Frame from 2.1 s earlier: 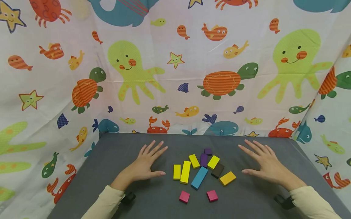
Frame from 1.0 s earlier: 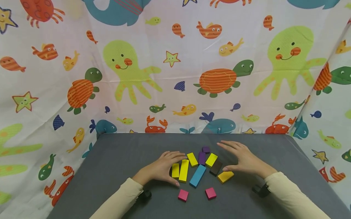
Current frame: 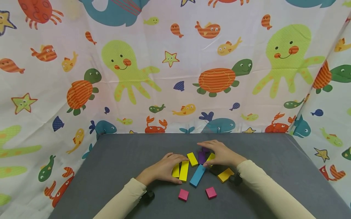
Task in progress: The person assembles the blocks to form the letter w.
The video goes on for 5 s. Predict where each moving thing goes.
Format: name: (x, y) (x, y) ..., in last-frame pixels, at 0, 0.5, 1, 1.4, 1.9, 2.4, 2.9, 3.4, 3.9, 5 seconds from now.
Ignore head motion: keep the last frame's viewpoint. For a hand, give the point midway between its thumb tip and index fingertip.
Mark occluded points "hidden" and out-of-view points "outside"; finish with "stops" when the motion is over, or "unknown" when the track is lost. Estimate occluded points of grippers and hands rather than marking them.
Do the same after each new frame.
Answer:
long yellow block: (184, 171) (184, 171) (178, 166) (167, 167) (160, 181) (159, 187) stops
short yellow block: (192, 159) (192, 159) (192, 159) (192, 159) (192, 159) (192, 159) (192, 159) (192, 159) (189, 156) (166, 163)
left hand: (187, 170) (187, 170) (182, 167) (171, 169) (164, 182) (163, 189) (163, 190) (162, 191) (160, 188) (161, 203)
right hand: (201, 153) (196, 153) (194, 155) (193, 157) (193, 158) (193, 158) (193, 158) (193, 157) (189, 155) (166, 161)

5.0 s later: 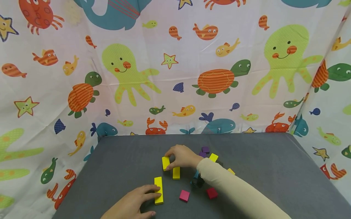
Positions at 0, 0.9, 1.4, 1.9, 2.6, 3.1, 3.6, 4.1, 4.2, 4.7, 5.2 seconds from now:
short yellow block: (166, 164) (158, 169) stops
right hand: (167, 162) (159, 167) (159, 169) (159, 169) (159, 168) (159, 169) (162, 167) (181, 186) (184, 190) (186, 193) (186, 195)

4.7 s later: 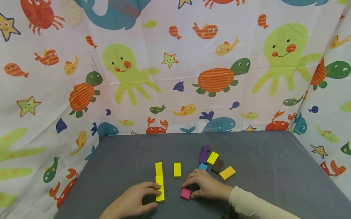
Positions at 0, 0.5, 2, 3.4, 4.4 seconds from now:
pink square block: (186, 193) (185, 195) (164, 208) stops
right hand: (187, 191) (187, 193) (168, 207) (167, 208) (172, 185)

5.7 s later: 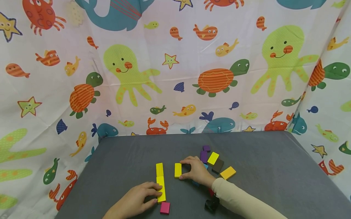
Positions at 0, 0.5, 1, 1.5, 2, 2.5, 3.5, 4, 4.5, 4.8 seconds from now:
short yellow block: (178, 170) (178, 169) (176, 174) (174, 184) (173, 192) stops
right hand: (180, 169) (180, 168) (179, 174) (177, 185) (175, 192) (175, 194) (174, 195) (175, 195) (188, 170) (202, 155)

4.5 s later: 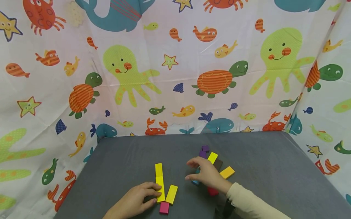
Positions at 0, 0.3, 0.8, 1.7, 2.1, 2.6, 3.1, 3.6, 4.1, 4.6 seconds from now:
purple rectangular block: (203, 155) (203, 155) (203, 155) (202, 157) (200, 155) (192, 160) (182, 173) (178, 177) stops
right hand: (187, 171) (201, 155) (204, 155) (205, 156) (202, 154) (194, 160) (184, 172) (180, 177) stops

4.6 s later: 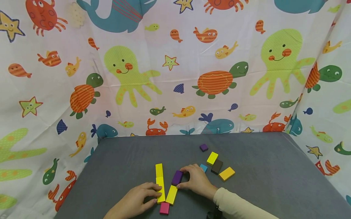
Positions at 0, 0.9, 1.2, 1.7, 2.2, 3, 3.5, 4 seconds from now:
small purple square block: (204, 147) (204, 147) (204, 147) (204, 147) (204, 147) (204, 147) (204, 147) (196, 153)
right hand: (179, 178) (180, 178) (180, 177) (179, 177) (191, 157) (205, 148) (206, 146) (198, 153)

